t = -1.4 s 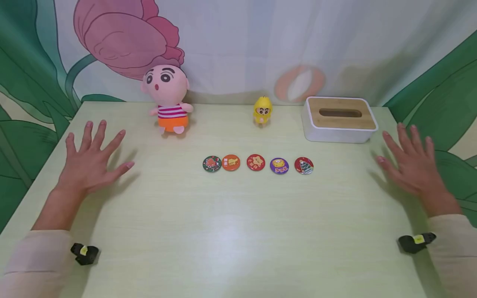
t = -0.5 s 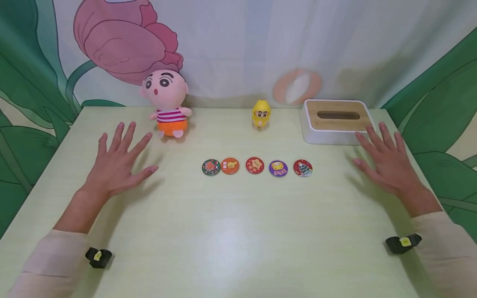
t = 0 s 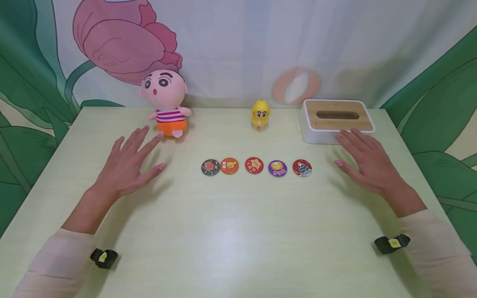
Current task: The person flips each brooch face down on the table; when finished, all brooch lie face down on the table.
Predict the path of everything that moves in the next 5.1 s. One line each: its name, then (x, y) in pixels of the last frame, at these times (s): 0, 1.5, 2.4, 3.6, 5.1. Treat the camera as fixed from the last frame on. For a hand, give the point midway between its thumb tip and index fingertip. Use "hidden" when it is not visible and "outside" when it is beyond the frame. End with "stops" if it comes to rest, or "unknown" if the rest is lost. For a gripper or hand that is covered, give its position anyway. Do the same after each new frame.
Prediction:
left hand: (169, 152) (203, 158) (208, 162) (210, 166) (210, 166)
right hand: (327, 150) (263, 156) (241, 157) (220, 166) (217, 167)

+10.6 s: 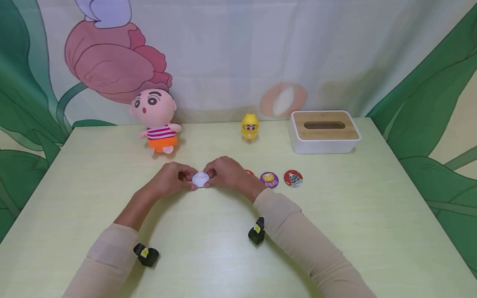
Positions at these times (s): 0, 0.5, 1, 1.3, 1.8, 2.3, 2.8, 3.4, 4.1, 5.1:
left hand: (200, 179) (199, 176) (211, 170) (217, 172) (223, 178) stops
right hand: (207, 179) (207, 174) (215, 170) (223, 169) (231, 174) stops

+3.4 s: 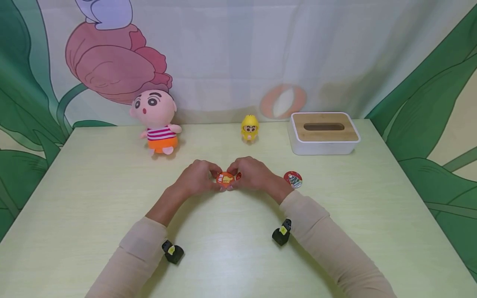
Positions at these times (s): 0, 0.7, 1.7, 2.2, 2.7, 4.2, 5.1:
right hand: (229, 179) (229, 179) (229, 177) (229, 177) (228, 175) stops

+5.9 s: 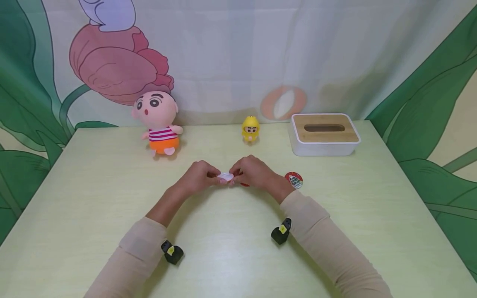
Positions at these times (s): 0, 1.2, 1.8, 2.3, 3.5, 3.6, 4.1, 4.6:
left hand: (225, 178) (224, 177) (225, 172) (237, 175) (245, 178) stops
right hand: (230, 179) (229, 178) (233, 167) (251, 168) (251, 177) stops

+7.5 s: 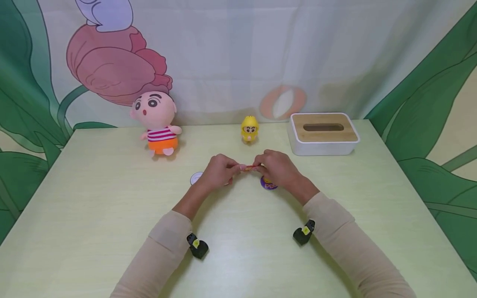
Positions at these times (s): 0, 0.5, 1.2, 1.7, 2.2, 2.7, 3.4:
left hand: (244, 168) (243, 172) (243, 175) (255, 176) (264, 178) stops
right hand: (254, 168) (249, 172) (249, 173) (262, 166) (273, 176) stops

